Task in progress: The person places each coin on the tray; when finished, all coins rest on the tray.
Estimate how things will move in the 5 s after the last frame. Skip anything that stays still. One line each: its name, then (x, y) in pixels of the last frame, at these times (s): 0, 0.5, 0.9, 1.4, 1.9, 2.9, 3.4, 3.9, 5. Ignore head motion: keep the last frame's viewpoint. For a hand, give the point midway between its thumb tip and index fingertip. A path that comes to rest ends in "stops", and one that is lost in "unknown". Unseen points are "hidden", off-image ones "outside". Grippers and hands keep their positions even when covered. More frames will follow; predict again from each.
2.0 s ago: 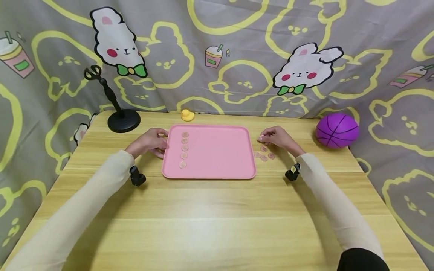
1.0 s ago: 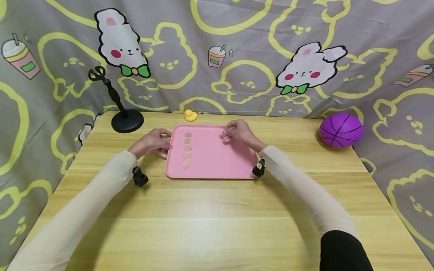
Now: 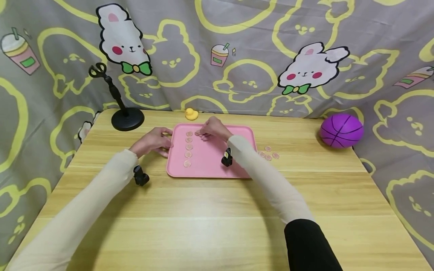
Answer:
right hand: (200, 133) (198, 135) (199, 135) (198, 135) (199, 135) (236, 127) (256, 129) (270, 135) (271, 147)

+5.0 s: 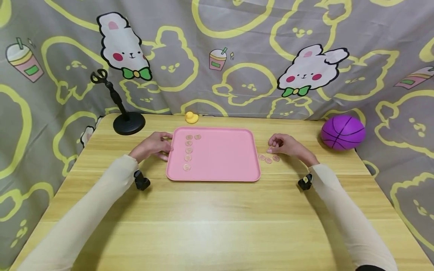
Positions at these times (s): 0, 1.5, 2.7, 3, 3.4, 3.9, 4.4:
small round coin: (270, 150) (237, 140) (198, 143) stops
right hand: (271, 149) (238, 139) (197, 143) (197, 144) (198, 144) (198, 145) (201, 143)

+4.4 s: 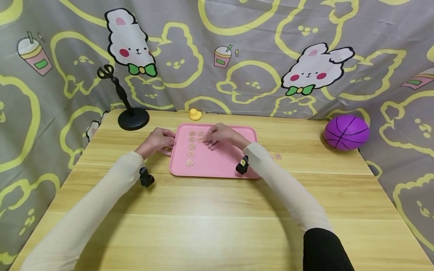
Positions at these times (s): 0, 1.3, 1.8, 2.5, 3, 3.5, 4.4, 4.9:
small round coin: (265, 155) (265, 155) (265, 155) (266, 144) (265, 138) (251, 137) (213, 141) (204, 148)
right hand: (204, 140) (263, 136) (266, 148) (265, 145) (266, 137) (251, 136) (213, 141) (204, 146)

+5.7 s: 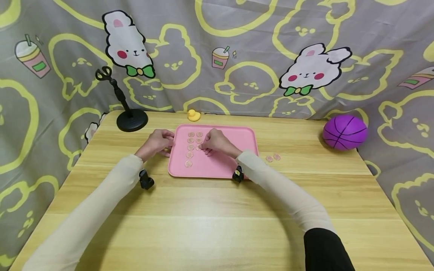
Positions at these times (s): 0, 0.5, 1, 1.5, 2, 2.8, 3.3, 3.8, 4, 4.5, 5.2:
small round coin: (269, 159) (269, 159) (269, 159) (269, 159) (269, 159) (269, 159) (268, 155) (255, 141) (246, 142) (227, 146) (209, 152)
right hand: (201, 149) (207, 146) (221, 141) (253, 136) (270, 142) (270, 157) (268, 154) (256, 140) (248, 140) (226, 146) (209, 151)

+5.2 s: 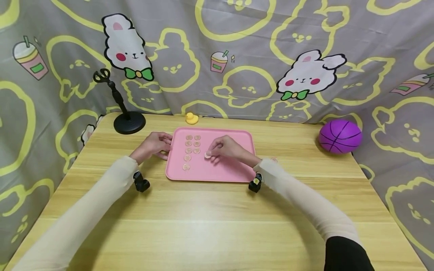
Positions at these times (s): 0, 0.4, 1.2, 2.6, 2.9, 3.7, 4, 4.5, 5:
small round coin: (207, 155) (198, 158) stops
right hand: (207, 154) (199, 158) (198, 160) (221, 141) (238, 139) (270, 145) (274, 150) (275, 160) (275, 158)

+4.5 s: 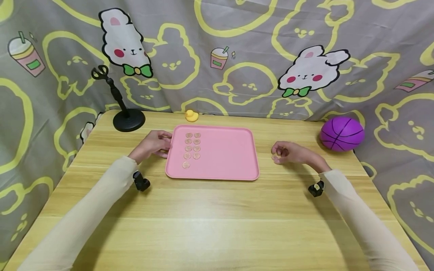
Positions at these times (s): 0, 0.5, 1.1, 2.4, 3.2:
small round coin: (275, 157) (277, 155) (260, 146) (203, 162) (200, 162)
right hand: (276, 159) (276, 156) (262, 145) (205, 160) (202, 162)

